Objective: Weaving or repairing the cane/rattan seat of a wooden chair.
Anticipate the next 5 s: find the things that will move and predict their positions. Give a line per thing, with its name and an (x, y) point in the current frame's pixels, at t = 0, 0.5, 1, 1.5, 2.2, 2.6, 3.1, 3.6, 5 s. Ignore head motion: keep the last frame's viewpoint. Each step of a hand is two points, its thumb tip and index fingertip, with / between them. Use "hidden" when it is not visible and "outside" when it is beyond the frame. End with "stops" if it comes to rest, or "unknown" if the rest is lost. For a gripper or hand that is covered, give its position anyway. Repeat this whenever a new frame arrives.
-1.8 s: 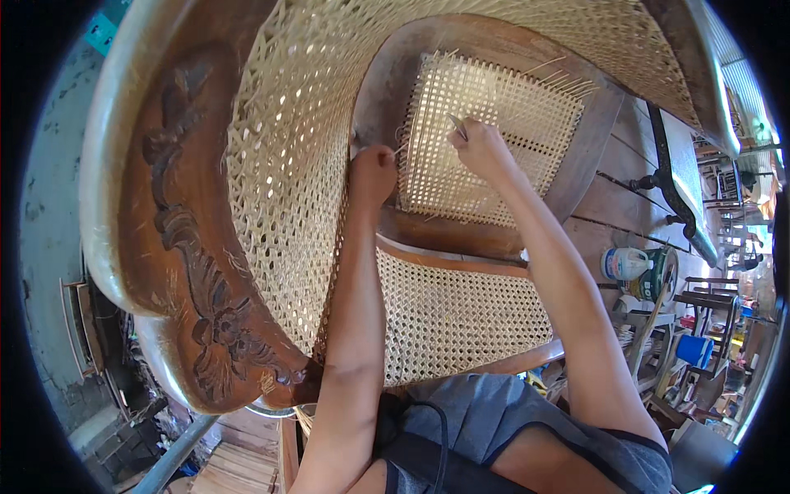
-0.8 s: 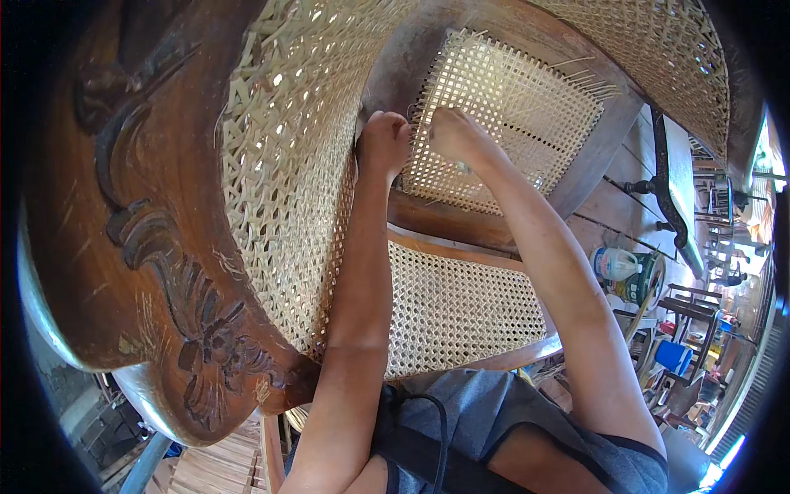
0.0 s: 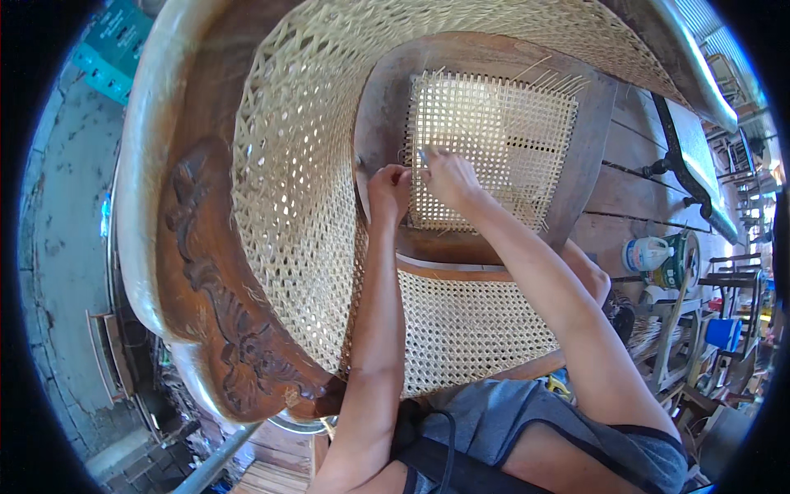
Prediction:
small metal tweezers-like tool: (423, 157) (465, 140) (432, 162) (428, 159) (428, 159) (448, 154) hidden hidden hidden
long thin cane strand: (410, 177) (425, 167) (403, 229) (405, 165) (411, 162) (410, 174) (440, 150) (417, 166) (396, 209)
left hand: (405, 171)/(402, 171) (440, 158)/(442, 151) (406, 165)/(406, 163) (404, 166)/(404, 167) (410, 165)/(409, 164) (414, 167)/(411, 164) (432, 153)/(433, 150) (414, 161)/(411, 164) (397, 177)/(395, 184)
right hand: (433, 170)/(434, 156) (470, 148)/(474, 141) (450, 173)/(446, 172) (440, 167)/(437, 166) (440, 163)/(439, 162) (452, 151)/(470, 163) (456, 146)/(476, 159) (449, 164)/(447, 166) (462, 151)/(455, 146)

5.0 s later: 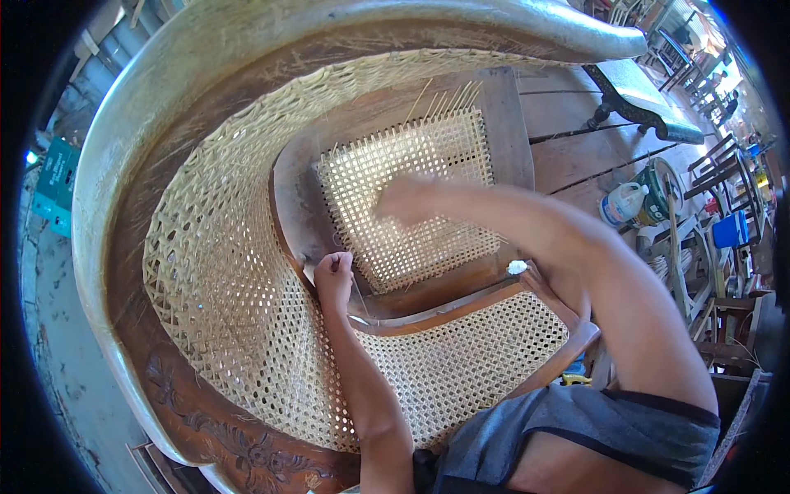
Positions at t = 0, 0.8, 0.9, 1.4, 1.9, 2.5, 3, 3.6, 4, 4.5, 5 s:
small metal tweezers-like tool: hidden (426, 103) (440, 96) (410, 157) (383, 216) (374, 215) (376, 213) (378, 211) (379, 209) (376, 211) (400, 168)
long thin cane strand: (355, 284) (350, 265) (357, 247) (358, 236) (359, 225) (357, 225) (350, 252) (340, 290) (362, 216) (345, 290) (346, 289)
left hand: (347, 254)/(348, 259) (345, 260)/(340, 265) (347, 248)/(340, 251) (357, 197)/(359, 194) (355, 232)/(352, 232) (352, 230)/(351, 229) (362, 221)/(357, 220) (365, 218)/(369, 216) (357, 218)/(356, 218) (370, 218)/(364, 217) (368, 216)/(363, 215)
right hand: (391, 208)/(384, 206) (412, 108)/(416, 105) (422, 106)/(425, 102) (433, 167)/(442, 174) (397, 221)/(401, 222) (386, 214)/(386, 213) (384, 209)/(388, 208) (397, 208)/(405, 207) (398, 211)/(401, 212) (386, 208)/(389, 212) (406, 171)/(424, 176)

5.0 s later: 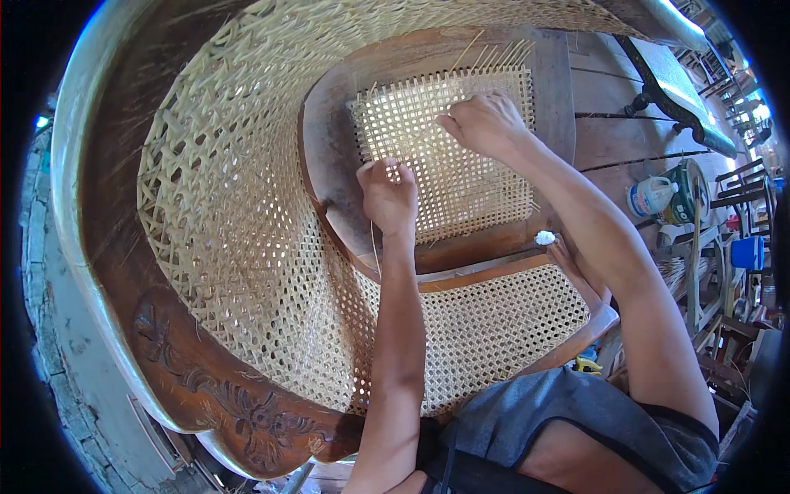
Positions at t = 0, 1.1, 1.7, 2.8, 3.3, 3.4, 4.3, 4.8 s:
small metal tweezers-like tool: (444, 116) hidden (453, 139) (461, 83) (446, 142) (431, 142) (440, 122) (438, 131)
long thin cane strand: (373, 237) (369, 228) (393, 181) (375, 238) (378, 232) (375, 233) (376, 231) (375, 226)
left hand: (403, 163)/(398, 161) (405, 155)/(401, 153) (397, 176)/(386, 175) (403, 164)/(389, 157) (401, 147)/(399, 146) (405, 149)/(400, 150) (418, 150)/(407, 143) (422, 137)/(421, 139)
right hand: (451, 121)/(469, 128) (428, 152)/(427, 153) (439, 133)/(448, 141) (449, 91)/(452, 86) (450, 143)/(456, 138) (448, 147)/(448, 146) (451, 130)/(464, 130) (446, 132)/(457, 135)

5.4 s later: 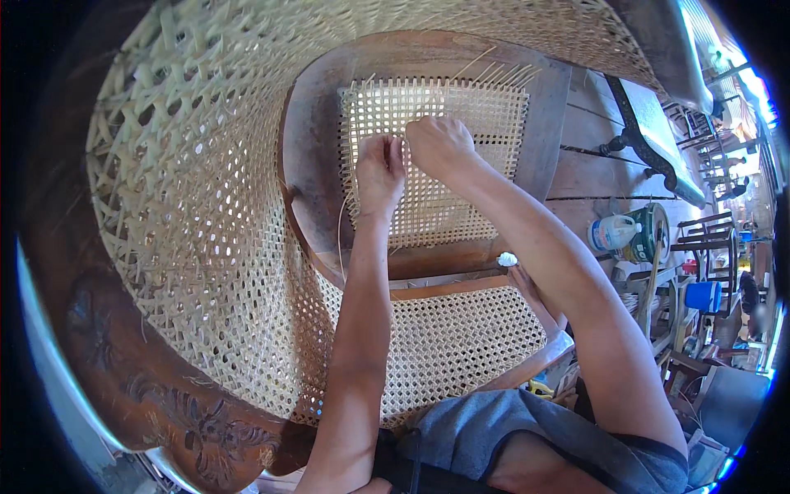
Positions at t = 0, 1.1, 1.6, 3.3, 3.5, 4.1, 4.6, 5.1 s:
small metal tweezers-like tool: hidden (412, 137) (464, 87) (486, 102) (519, 84) (429, 124) (472, 103) (514, 85)
long thin cane strand: (339, 228) (351, 210) (351, 216) (343, 220) stops
left hand: (398, 140)/(393, 145) (398, 152)/(390, 152) (402, 154)/(394, 148) (411, 145)/(408, 143) (435, 127)/(427, 111) (402, 129)/(402, 137) (418, 128)/(409, 128) (452, 113)/(440, 99)
right hand: (421, 143)/(421, 144) (406, 143)/(413, 138) (468, 92)/(473, 85) (477, 94)/(491, 109) (512, 81)/(519, 93) (447, 130)/(442, 128) (442, 123)/(443, 123) (506, 82)/(519, 97)

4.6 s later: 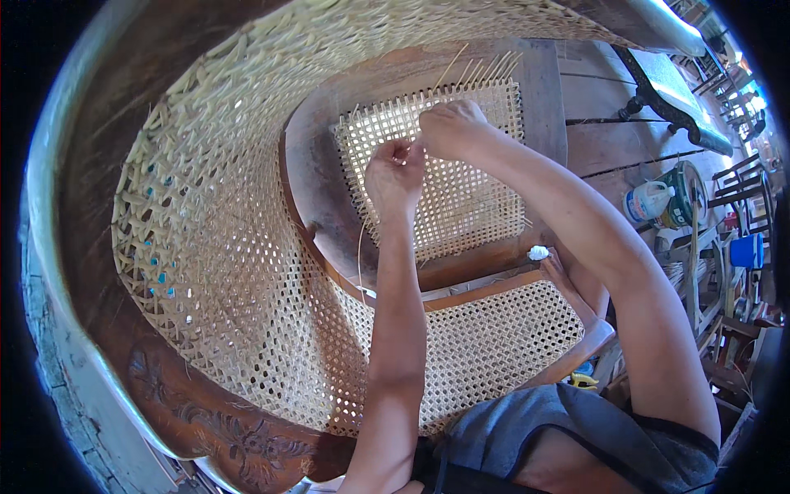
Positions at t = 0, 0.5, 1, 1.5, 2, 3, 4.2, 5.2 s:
small metal tweezers-like tool: (455, 107) (492, 77) (490, 77) (488, 77) (485, 76) hidden (460, 103) (483, 74)
left hand: (412, 144)/(405, 146) (439, 123)/(424, 112) (407, 138)/(405, 145) (416, 135)/(407, 137) (429, 130)/(424, 124) (417, 128)/(411, 133) (431, 108)/(431, 107) (440, 117)/(429, 112)
right hand: (433, 134)/(435, 133) (481, 78)/(502, 87) (448, 129)/(446, 130) (436, 130)/(436, 126) (484, 77)/(500, 83) (440, 121)/(443, 120) (463, 98)/(475, 106) (480, 77)/(497, 83)

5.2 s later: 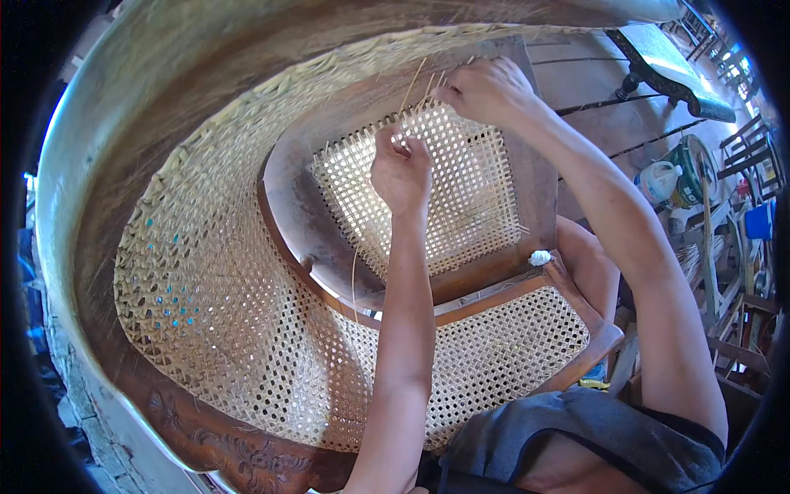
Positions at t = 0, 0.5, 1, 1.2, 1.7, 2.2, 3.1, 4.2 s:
small metal tweezers-like tool: (449, 86) hidden hidden hidden hidden (442, 95) (425, 119) (414, 110)
left hand: (415, 138)/(404, 134) (392, 135)/(398, 144) (398, 132)/(404, 141) (392, 134)/(397, 142) (402, 130)/(402, 132) (416, 110)/(423, 115) (409, 118)/(409, 128) (411, 124)/(409, 127)
right hand: (445, 91)/(467, 93) (429, 121)/(428, 123) (426, 120)/(424, 121) (424, 122)/(423, 122) (422, 120)/(428, 115) (442, 103)/(458, 106) (430, 125)/(445, 120) (428, 109)/(437, 108)

